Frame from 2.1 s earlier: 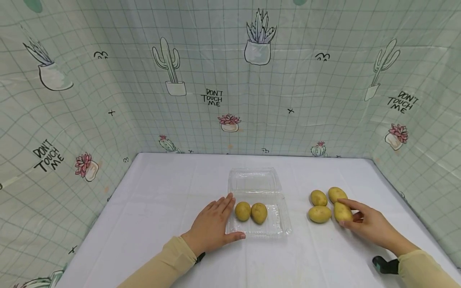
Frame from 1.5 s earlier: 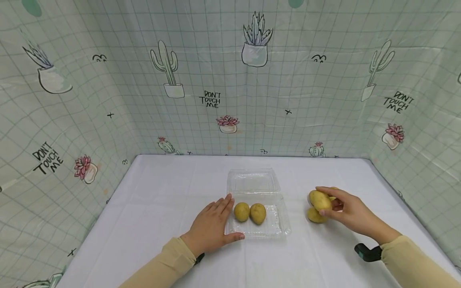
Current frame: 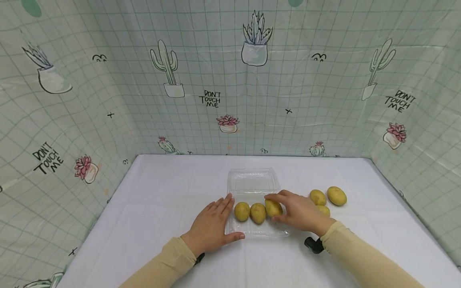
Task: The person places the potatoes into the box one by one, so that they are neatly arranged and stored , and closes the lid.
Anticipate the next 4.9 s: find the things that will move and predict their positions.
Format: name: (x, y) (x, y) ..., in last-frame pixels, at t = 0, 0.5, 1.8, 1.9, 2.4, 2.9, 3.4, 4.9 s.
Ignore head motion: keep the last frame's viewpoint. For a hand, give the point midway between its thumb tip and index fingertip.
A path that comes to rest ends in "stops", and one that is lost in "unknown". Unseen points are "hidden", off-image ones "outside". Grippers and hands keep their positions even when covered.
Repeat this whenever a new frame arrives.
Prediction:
right hand: (270, 207) (269, 210) (271, 211) (271, 210) (277, 204) (303, 204) (321, 209) (315, 213)

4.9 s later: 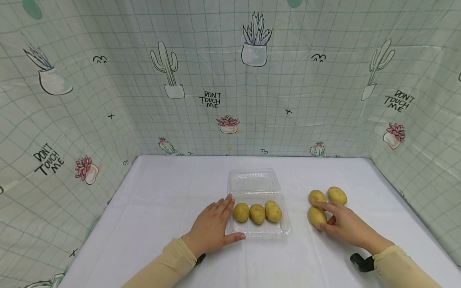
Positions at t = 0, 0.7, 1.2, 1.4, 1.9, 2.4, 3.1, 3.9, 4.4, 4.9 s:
yellow potato: (317, 218) (317, 217) (317, 218) (317, 218) (314, 213) (298, 205) (270, 210) (250, 218) (245, 222) (244, 223)
right hand: (315, 214) (313, 214) (313, 214) (313, 214) (310, 210) (295, 202) (266, 207) (248, 215) (246, 217) (245, 218)

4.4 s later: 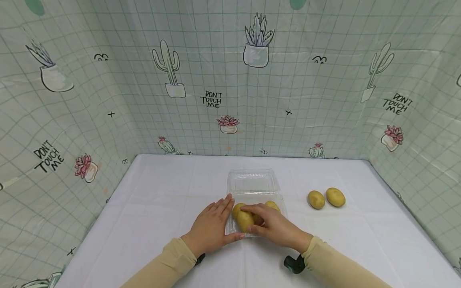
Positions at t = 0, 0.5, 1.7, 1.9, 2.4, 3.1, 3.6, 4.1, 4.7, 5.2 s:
right hand: (246, 217) (245, 218) (249, 217) (253, 214) (274, 207) (314, 199) (318, 198) (315, 197) (310, 196) (308, 197)

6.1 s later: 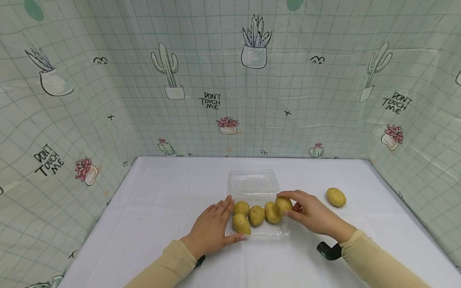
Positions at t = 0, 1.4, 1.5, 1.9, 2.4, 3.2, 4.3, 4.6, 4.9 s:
yellow potato: (284, 206) (262, 222) (262, 222) (260, 224) stops
right hand: (282, 203) (260, 218) stops

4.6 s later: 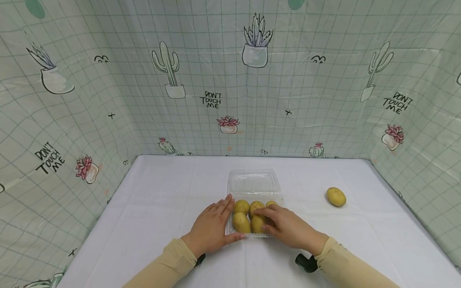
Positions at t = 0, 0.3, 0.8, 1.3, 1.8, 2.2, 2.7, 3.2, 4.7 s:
right hand: (259, 219) (259, 220) (259, 220) (263, 216) (261, 219) (263, 218) (277, 206) (306, 202) (337, 195)

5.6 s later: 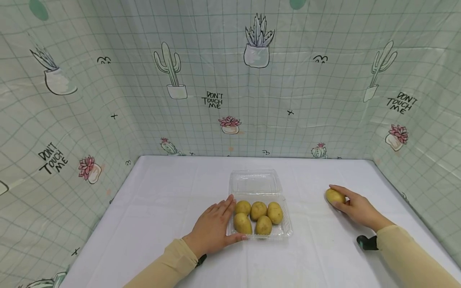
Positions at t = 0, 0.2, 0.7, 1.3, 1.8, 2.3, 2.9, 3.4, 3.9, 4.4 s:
yellow potato: (335, 198) (334, 198) (330, 199) (312, 198) (297, 203) (290, 210) (286, 214) (281, 222) stops
right hand: (331, 193) (330, 193) (325, 195) (309, 196) (294, 202) (288, 208) (283, 212) (279, 220) stops

